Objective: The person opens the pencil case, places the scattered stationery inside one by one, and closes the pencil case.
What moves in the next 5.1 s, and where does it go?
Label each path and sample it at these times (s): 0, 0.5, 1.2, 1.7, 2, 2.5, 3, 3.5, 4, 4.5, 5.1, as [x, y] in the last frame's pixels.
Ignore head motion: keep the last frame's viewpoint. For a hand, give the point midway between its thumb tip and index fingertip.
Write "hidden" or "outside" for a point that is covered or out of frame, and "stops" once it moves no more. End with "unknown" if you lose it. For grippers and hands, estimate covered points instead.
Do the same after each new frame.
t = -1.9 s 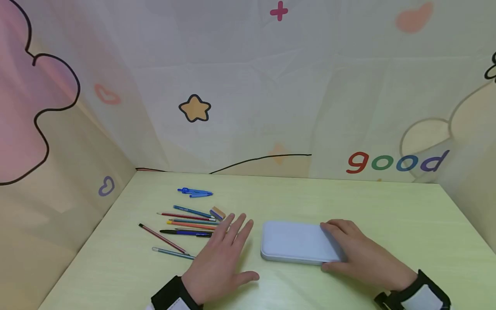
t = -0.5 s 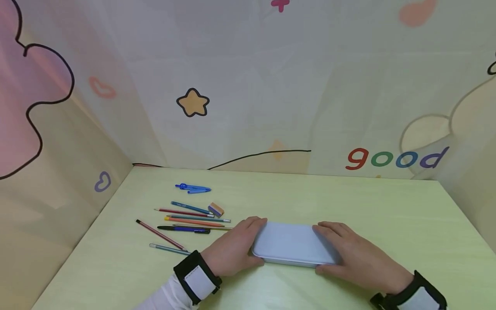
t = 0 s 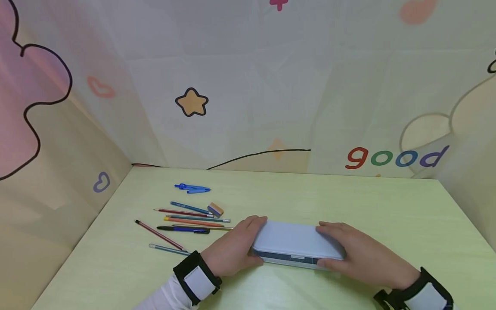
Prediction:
light blue pencil case: [297, 244] [297, 244] [296, 240] [296, 231] stops
left hand: [267, 233] [264, 230] [259, 238] [261, 242] [260, 244] [260, 243] [260, 244] [260, 244] [259, 243] [246, 235] [198, 237]
right hand: [314, 239] [320, 231] [330, 212] [329, 198] [329, 195] [326, 203] [327, 205] [331, 205] [333, 226] [330, 235] [331, 236]

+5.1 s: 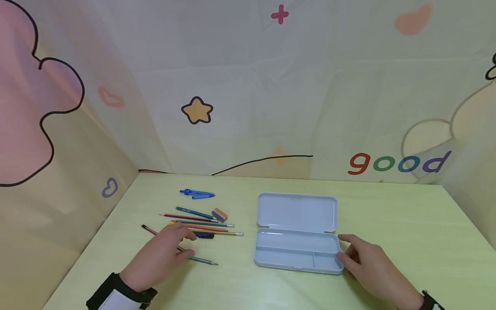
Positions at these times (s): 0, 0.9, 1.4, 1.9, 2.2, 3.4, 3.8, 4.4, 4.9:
light blue striped pencil: [189, 257] [189, 257] [187, 259] [191, 257] [202, 252] [253, 236] [265, 232] [289, 232] [299, 235]
left hand: [202, 241] [180, 251] [180, 251] [183, 251] [192, 246] [233, 231] [245, 229] [267, 227] [279, 228]

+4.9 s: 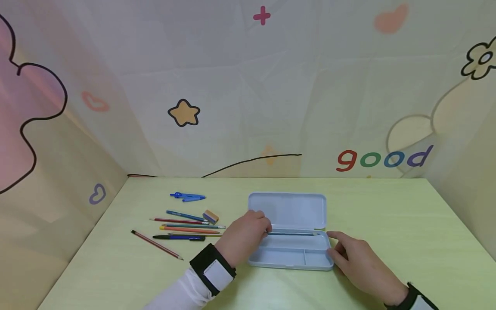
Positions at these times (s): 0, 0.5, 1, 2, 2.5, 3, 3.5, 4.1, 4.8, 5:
red striped pencil with black end: [157, 245] [157, 245] [157, 245] [157, 245] [157, 245] [157, 245] [157, 245] [157, 245] [149, 253] [150, 253]
left hand: [269, 228] [273, 228] [274, 227] [257, 232] [241, 233] [221, 233] [190, 231] [164, 237] [166, 241] [165, 241]

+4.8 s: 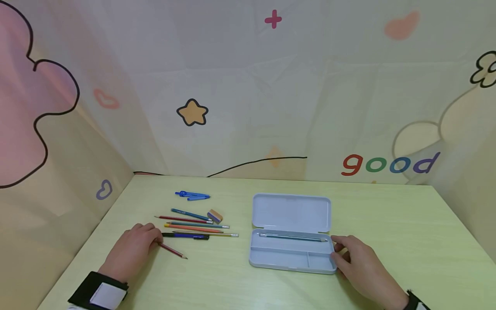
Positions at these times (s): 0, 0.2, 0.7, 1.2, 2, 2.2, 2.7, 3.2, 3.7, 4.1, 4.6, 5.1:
red striped pencil with black end: [164, 245] [165, 245] [170, 243] [181, 241] [213, 231] [220, 229] [235, 227] [254, 225] [266, 226] [276, 226] [285, 227] [292, 230]
left hand: [170, 239] [169, 239] [170, 239] [178, 237] [201, 232] [207, 231] [220, 229] [235, 227] [250, 226] [260, 225] [268, 226] [277, 227]

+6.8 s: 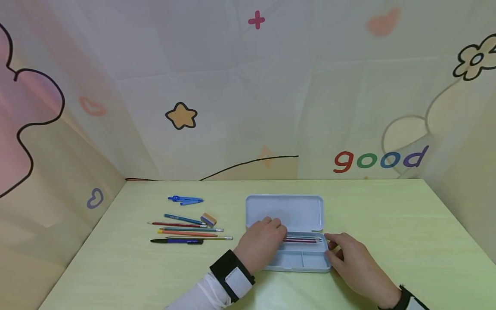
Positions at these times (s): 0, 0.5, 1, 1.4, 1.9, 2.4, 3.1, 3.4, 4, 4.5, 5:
left hand: [282, 232] [283, 232] [283, 232] [284, 231] [285, 231] [285, 231] [277, 227] [269, 225] [244, 225] [222, 226] [200, 230]

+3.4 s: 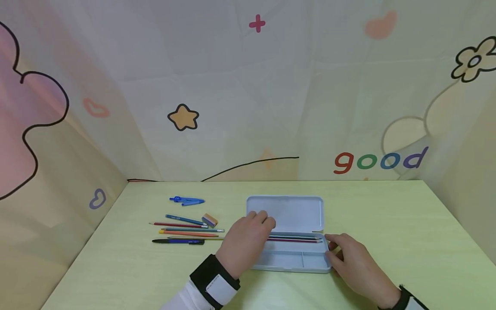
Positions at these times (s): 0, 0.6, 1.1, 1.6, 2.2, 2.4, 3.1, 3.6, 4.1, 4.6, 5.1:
blue and black pen: [178, 241] [178, 241] [178, 241] [178, 241] [178, 241] [178, 241] [180, 238] [179, 240] [180, 238] [182, 238] [187, 236]
left hand: [270, 226] [245, 225] [223, 226] [201, 230] [188, 234] [187, 235] [186, 236] [187, 237] [187, 237] [187, 235] [191, 233]

